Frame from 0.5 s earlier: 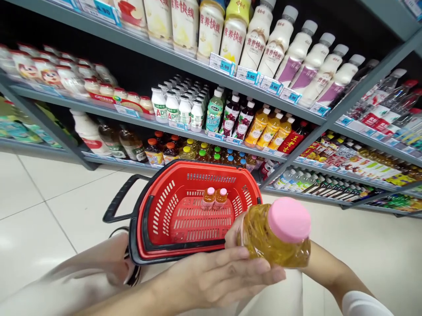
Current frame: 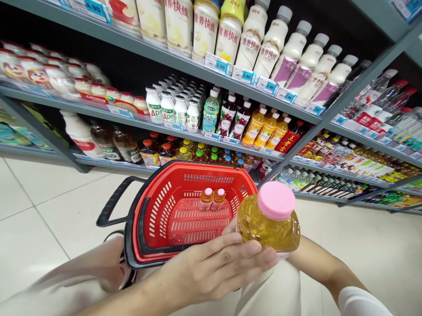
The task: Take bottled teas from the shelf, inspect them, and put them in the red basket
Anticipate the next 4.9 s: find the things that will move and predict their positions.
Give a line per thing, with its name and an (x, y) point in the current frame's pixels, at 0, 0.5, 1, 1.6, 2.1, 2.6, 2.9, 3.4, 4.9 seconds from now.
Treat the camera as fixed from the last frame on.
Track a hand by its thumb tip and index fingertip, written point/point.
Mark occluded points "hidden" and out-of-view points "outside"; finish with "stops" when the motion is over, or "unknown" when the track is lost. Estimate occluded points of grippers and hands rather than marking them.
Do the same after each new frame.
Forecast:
peach oolong tea bottle with pink cap: (268, 225) (226, 196) (199, 198) (197, 187) (196, 195) (193, 191) (195, 194) (183, 199) (190, 217)
left hand: (244, 264)/(271, 260) (215, 212)/(203, 163) (206, 189)/(192, 169) (185, 166)/(192, 166) (201, 188)/(192, 170) (196, 202)/(191, 167) (188, 195)/(185, 170) (173, 172)/(185, 161) (199, 211)/(202, 194)

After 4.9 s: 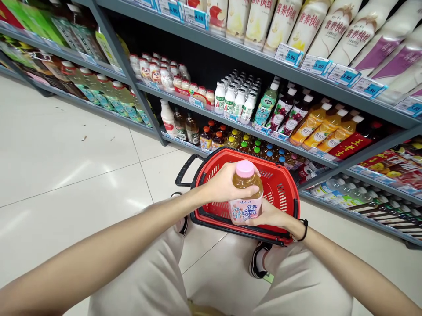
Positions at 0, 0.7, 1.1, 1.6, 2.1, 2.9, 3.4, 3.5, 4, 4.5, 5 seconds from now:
peach oolong tea bottle with pink cap: (245, 195) (245, 196) (240, 184) (254, 183) (253, 176) (247, 179) (247, 180) (246, 181) (248, 184) (250, 181) (243, 178)
left hand: (260, 191)/(260, 178) (261, 195)/(260, 185) (245, 154)/(240, 158) (247, 159)/(251, 153) (250, 155)/(250, 148) (249, 158)/(245, 155) (247, 155)/(244, 157) (244, 152)/(243, 158) (246, 151)/(242, 155) (245, 147)/(241, 152) (242, 151)/(240, 151)
right hand: (245, 227)/(237, 204) (244, 228)/(237, 208) (246, 202)/(246, 202) (271, 183)/(253, 197) (265, 180)/(250, 186) (251, 202)/(246, 189) (250, 201)/(247, 189) (249, 203)/(247, 189) (262, 199)/(249, 193) (272, 183)/(249, 190) (252, 197)/(247, 187)

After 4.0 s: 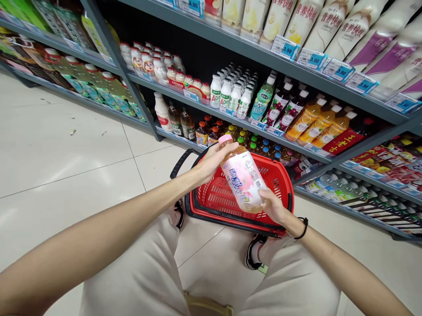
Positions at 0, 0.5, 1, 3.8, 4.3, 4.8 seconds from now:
peach oolong tea bottle with pink cap: (243, 176) (244, 173) (237, 171) (253, 197) (224, 181) (228, 179)
left hand: (241, 144)/(237, 149) (239, 139)/(236, 145) (237, 143)/(234, 144) (261, 190)/(252, 186) (234, 173)/(219, 169) (232, 172)/(223, 174)
right hand: (256, 191)/(244, 186) (266, 176)/(244, 182) (247, 189)/(242, 180) unknown

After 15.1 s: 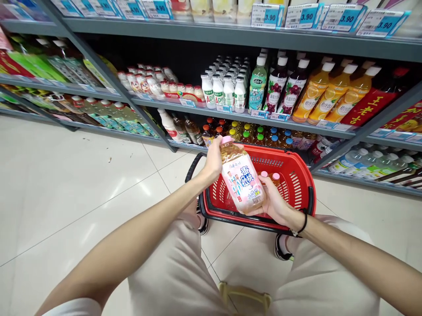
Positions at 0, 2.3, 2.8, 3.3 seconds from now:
peach oolong tea bottle with pink cap: (241, 177) (241, 165) (243, 163) (250, 164)
right hand: (257, 176)/(241, 185) (257, 193)/(264, 166) (272, 168)/(255, 166) (277, 173)/(251, 191)

